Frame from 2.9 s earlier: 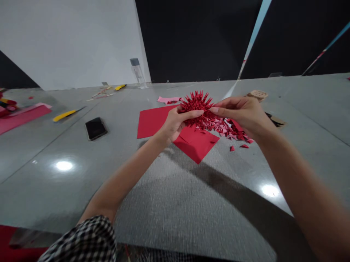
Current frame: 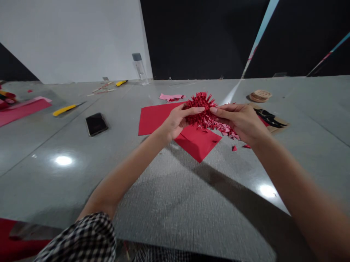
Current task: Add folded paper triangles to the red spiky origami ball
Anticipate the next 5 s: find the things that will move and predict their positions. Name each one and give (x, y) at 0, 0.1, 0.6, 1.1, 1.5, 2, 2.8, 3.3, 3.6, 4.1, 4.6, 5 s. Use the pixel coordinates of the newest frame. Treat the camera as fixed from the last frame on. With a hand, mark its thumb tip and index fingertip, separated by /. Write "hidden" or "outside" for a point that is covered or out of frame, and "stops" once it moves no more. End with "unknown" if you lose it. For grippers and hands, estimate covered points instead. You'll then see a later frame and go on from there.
left hand: (205, 107)/(204, 106) (206, 108)/(205, 106) (203, 107)/(200, 104) (205, 106)/(197, 100) (208, 107)/(198, 100) (206, 107)/(199, 102) (206, 104)/(203, 104) (207, 105)/(202, 104) stops
right hand: (209, 109)/(211, 110) (209, 109)/(210, 111) (209, 107)/(213, 113) (207, 111)/(211, 115) (209, 107)/(213, 118) (215, 114)/(209, 118) (217, 114)/(212, 117) (214, 114)/(209, 116) (207, 111)/(207, 120) (206, 110)/(207, 112) (206, 112)/(207, 112) (206, 114)/(207, 115)

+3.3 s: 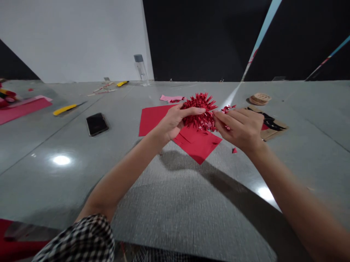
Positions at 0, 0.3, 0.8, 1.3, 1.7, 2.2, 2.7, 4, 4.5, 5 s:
right hand: (215, 116)/(210, 119) (208, 114)/(208, 122) (207, 113)/(208, 115) (207, 115)/(208, 115) (207, 117)/(209, 117) (209, 110)/(216, 122) (211, 112)/(208, 111) (214, 112)/(214, 116) (210, 121)/(215, 121) (207, 121)/(214, 124)

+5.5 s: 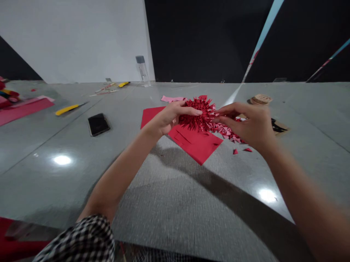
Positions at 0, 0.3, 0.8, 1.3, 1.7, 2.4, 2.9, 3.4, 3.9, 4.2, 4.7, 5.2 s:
red spiky origami ball: (199, 114) (199, 113) (199, 112) (197, 115) (198, 119) (209, 116) (212, 107) (213, 110) (214, 112) (212, 111) (207, 112) (206, 110)
left hand: (204, 112)/(200, 110) (204, 110)/(202, 108) (205, 111)/(202, 107) (205, 110)/(202, 108) (203, 119)/(203, 112) (198, 106)/(197, 104) (202, 97)/(201, 98) (231, 123)/(222, 93) (228, 132)/(223, 94) (212, 116)/(213, 92) (201, 115)/(212, 103) (207, 113)/(209, 104)
right hand: (213, 119)/(214, 118) (212, 120)/(208, 123) (212, 118)/(213, 115) (211, 119)/(207, 120) (208, 126)/(205, 126) (222, 121)/(222, 123) (225, 113)/(226, 116) (225, 118)/(221, 119) (225, 118)/(223, 120) (225, 116)/(225, 120) (219, 119)/(223, 119) (217, 127)/(223, 103)

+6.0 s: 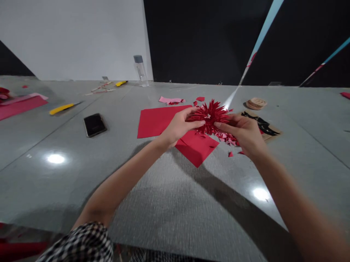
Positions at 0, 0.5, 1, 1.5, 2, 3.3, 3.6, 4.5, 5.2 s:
red spiky origami ball: (209, 117) (206, 121) (203, 123) (206, 121) (213, 114) (212, 113) (208, 114) (213, 112) (214, 107)
left hand: (209, 121)/(205, 110) (207, 116)/(204, 112) (208, 116)/(204, 108) (203, 107)/(202, 108) (210, 120)/(207, 111) (211, 116)/(202, 104) (208, 116)/(202, 106) (212, 118)/(207, 111) (215, 125)/(207, 113)
right hand: (213, 123)/(215, 119) (208, 129)/(212, 123) (206, 132)/(211, 127) (209, 128)/(212, 122) (216, 121)/(219, 116) (213, 124)/(219, 115) (209, 126)/(215, 117) (217, 120)/(219, 114) (214, 123)/(222, 117)

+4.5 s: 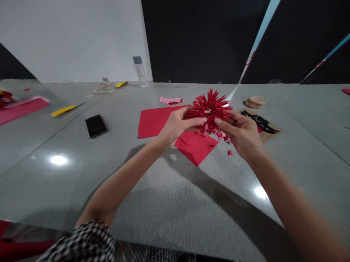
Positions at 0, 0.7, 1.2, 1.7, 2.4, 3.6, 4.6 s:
red spiky origami ball: (209, 111) (210, 107) (208, 110) (212, 113) (210, 121) (207, 119) (210, 121)
left hand: (208, 117)/(204, 111) (211, 124)/(204, 113) (215, 133)/(203, 102) (218, 137)/(206, 102) (197, 103)/(211, 119) (204, 107)/(206, 110) (198, 110)/(199, 114)
right hand: (213, 119)/(216, 114) (211, 122)/(219, 117) (214, 118)/(219, 115) (216, 115)/(218, 114) (218, 121)/(215, 116) (210, 127)/(220, 118) (222, 110)/(224, 118)

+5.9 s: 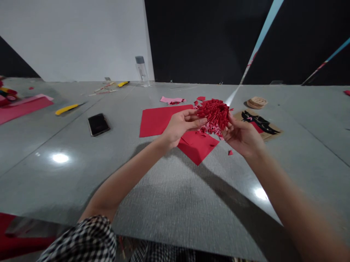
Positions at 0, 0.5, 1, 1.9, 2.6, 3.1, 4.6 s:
left hand: (208, 118)/(204, 112) (202, 114)/(193, 104) (201, 113)/(200, 114) (198, 112)/(199, 115) (201, 114)/(199, 115) (199, 111)/(197, 115) (203, 114)/(197, 119)

